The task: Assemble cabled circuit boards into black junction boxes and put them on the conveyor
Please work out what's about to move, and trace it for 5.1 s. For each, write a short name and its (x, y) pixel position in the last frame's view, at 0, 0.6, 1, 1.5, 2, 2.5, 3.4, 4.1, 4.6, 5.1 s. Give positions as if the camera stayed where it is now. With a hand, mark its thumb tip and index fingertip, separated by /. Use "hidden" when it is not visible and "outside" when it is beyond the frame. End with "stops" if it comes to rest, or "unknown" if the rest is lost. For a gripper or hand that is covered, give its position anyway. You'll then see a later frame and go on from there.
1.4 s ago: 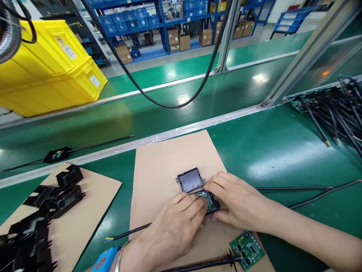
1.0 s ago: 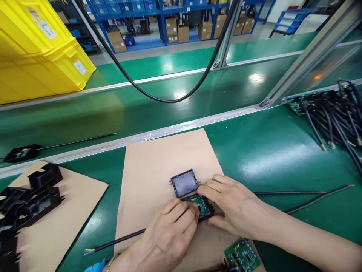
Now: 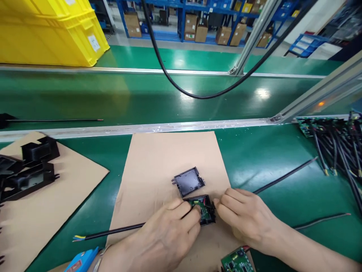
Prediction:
black junction box with cabled circuit board: (201, 210) (192, 210) (193, 206) (196, 204) (218, 200) (208, 196) (221, 204) (242, 219) (248, 240) (258, 267)
left hand: (193, 234)/(197, 226) (195, 233)/(196, 227) (193, 231)/(194, 229) (193, 233)/(201, 219) (191, 232)/(208, 209) (196, 234)/(206, 218) (194, 236)/(204, 218) (188, 230)/(211, 210) (170, 227)/(176, 211) (174, 221)/(179, 216)
right hand: (222, 210)/(223, 221) (221, 206)/(224, 215) (216, 208)/(223, 222) (214, 210)/(218, 218) (221, 211)/(214, 212) (222, 209)/(212, 210) (220, 208)/(214, 213) (220, 210)/(214, 212) (233, 207)/(225, 208) (231, 211)/(233, 218)

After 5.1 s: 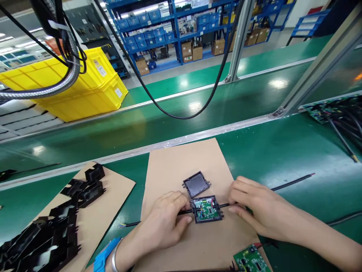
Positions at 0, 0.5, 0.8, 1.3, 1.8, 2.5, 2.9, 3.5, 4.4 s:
black junction box with cabled circuit board: (206, 209) (198, 215) (204, 214) (204, 216) (186, 123) (142, 141) stops
black junction box: (196, 184) (196, 184) (196, 184) (196, 184) (196, 184) (199, 188) (200, 204) (195, 205) (199, 208)
green circuit board with cables: (252, 261) (252, 261) (252, 261) (252, 261) (248, 257) (244, 252) (208, 214) (197, 203) (200, 209)
left hand: (187, 217)/(189, 212) (185, 211)/(187, 213) (196, 231)/(206, 217) (192, 225)/(201, 207) (172, 133)/(169, 129) (198, 201)/(201, 177) (206, 228)/(200, 236) (195, 215)/(192, 201) (197, 224)/(195, 202)
right hand: (234, 205)/(236, 211) (186, 202)/(189, 199) (219, 209)/(223, 197) (238, 210)/(232, 199) (212, 120)/(212, 117) (262, 261)/(248, 260) (223, 217)/(223, 215) (207, 210)/(201, 206) (208, 205)/(208, 210)

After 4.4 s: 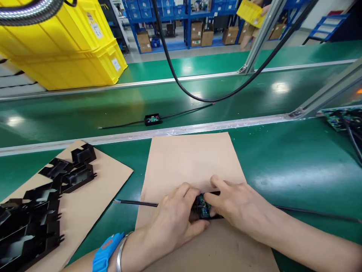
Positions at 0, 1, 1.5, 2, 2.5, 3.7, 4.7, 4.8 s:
black junction box: (206, 206) (213, 208) (214, 206) (216, 210) (225, 218) (216, 202) stops
green circuit board with cables: (204, 206) (210, 208) (212, 207) (217, 207) (223, 215) (216, 201) stops
left hand: (202, 222)/(201, 199) (195, 204)/(195, 214) (194, 198)/(190, 218) (188, 202)/(188, 203) (196, 212)/(200, 211) (209, 219)/(217, 217) (207, 222)/(223, 216) (208, 223)/(223, 212)
right hand: (215, 203)/(216, 209) (205, 202)/(211, 204) (207, 202)/(211, 205) (204, 210)/(207, 202) (203, 220)/(208, 196) (241, 207)/(240, 215) (237, 206)/(231, 210) (236, 207)/(230, 213)

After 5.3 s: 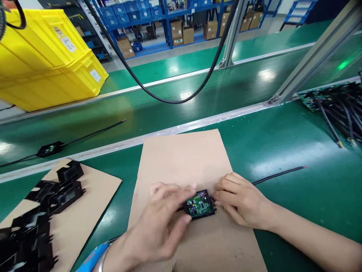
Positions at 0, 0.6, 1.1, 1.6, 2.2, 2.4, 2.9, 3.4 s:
black junction box: (200, 205) (176, 214) (189, 228) (171, 124) (117, 115) stops
green circuit board with cables: (199, 205) (176, 213) (189, 228) (171, 124) (117, 114) stops
black junction box: (43, 191) (43, 191) (43, 191) (43, 191) (43, 197) (44, 197) (47, 196) (176, 161)
black junction box: hidden hidden hidden hidden (53, 201) (56, 199) (63, 195) (184, 166)
black junction box: (70, 172) (70, 172) (70, 172) (70, 172) (70, 172) (68, 177) (121, 174) (199, 199)
black junction box: (66, 196) (66, 196) (66, 196) (66, 196) (66, 196) (63, 203) (132, 180) (221, 228)
left hand: (182, 213)/(195, 191) (180, 213)/(179, 212) (178, 219)/(178, 213) (162, 131)/(160, 126) (42, 196)/(42, 188) unknown
right hand: (220, 200)/(214, 201) (187, 230)/(187, 211) (235, 206)/(224, 186) (216, 111)/(211, 111) (120, 175)/(117, 178) (48, 205)/(48, 195) (113, 180)/(114, 186) (212, 221)/(209, 222)

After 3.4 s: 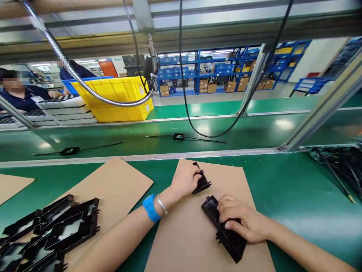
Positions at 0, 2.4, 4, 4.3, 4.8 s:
black junction box: (198, 176) hidden (209, 176) stops
black junction box: (214, 212) hidden (203, 211) stops
black junction box: (231, 240) hidden (218, 231) stops
panel of cabled green circuit boards: hidden outside (269, 143) (245, 220) (247, 253)
green circuit board with cables: hidden hidden hidden (232, 177) (240, 224)
left hand: (200, 176)/(199, 177) (243, 170)/(235, 170) (272, 156)/(255, 136) (255, 254)/(234, 245) (238, 259)/(234, 263)
right hand: (224, 227)/(222, 228) outside (309, 167)/(294, 152) (328, 217)/(328, 213) (245, 222)/(245, 224)

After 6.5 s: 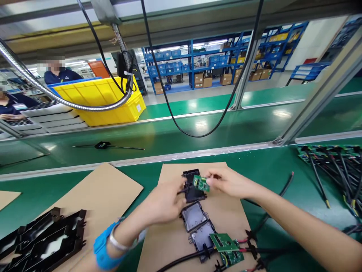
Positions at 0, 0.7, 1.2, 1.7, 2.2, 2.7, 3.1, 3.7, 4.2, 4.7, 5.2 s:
black junction box: (191, 176) (191, 176) (191, 176) (193, 188) (191, 187) (192, 187) (194, 186) (195, 188) (199, 191) (201, 186) (199, 185)
green circuit board with cables: (201, 183) (195, 176) (194, 181) (195, 189) (194, 191) (193, 192) (194, 191) (194, 192) (198, 196) (201, 191) (200, 190)
left hand: (184, 198)/(188, 188) (189, 189)/(192, 180) (193, 182)/(186, 186) (191, 196)/(192, 183) (192, 198)/(193, 185) (191, 199)/(193, 187) (185, 194)/(183, 196) (180, 192)/(182, 200) (181, 192)/(188, 197) (197, 205)/(206, 198) (195, 201)/(203, 198)
right hand: (206, 181)/(208, 186) (199, 173)/(198, 176) (203, 176)/(198, 173) (199, 190)/(197, 186) (200, 193)/(198, 191) (200, 192)/(197, 191) (197, 193)/(199, 193) (197, 195)/(195, 191) (190, 195)/(190, 187) (208, 202)/(202, 187) (209, 204)/(204, 182)

